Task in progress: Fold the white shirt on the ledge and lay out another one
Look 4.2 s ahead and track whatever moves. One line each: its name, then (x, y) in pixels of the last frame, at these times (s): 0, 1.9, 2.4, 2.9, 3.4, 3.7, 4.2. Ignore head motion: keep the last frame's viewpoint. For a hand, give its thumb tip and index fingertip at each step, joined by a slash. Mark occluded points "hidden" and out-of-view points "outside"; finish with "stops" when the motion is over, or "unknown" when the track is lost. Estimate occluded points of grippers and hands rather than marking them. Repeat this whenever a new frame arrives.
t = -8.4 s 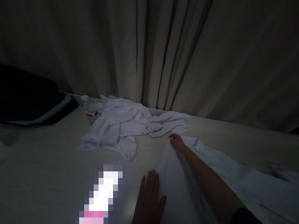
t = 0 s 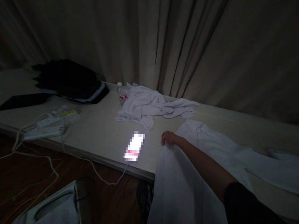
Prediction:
white collared button-up shirt: (201, 174) (202, 167) (206, 166) (206, 159) (204, 155) (206, 155) (209, 155)
right hand: (166, 142)/(164, 144) (160, 136)/(162, 137) (161, 140)/(162, 139) (181, 129)/(182, 124) (178, 129)/(181, 123) (177, 129)/(182, 122) (186, 129)/(187, 123)

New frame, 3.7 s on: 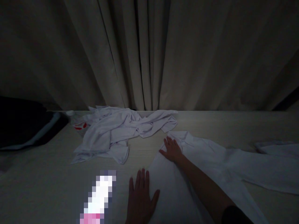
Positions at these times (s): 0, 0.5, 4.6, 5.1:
white collared button-up shirt: (199, 179) (202, 178) (202, 216) (200, 214)
right hand: (160, 150)/(165, 139) (169, 148)/(170, 140) (140, 172)/(141, 171) (155, 155)/(153, 153)

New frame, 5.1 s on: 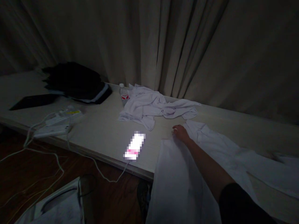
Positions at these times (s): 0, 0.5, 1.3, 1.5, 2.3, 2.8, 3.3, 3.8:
white collared button-up shirt: (201, 174) (201, 161) (196, 149) (196, 149) (200, 151) (200, 152) stops
right hand: (175, 130)/(172, 129) (189, 123)/(186, 122) (186, 119)/(187, 119) (187, 119)/(187, 119) (182, 122)/(185, 125) (185, 121)/(183, 123) (184, 122)/(184, 121) (183, 120)/(184, 120)

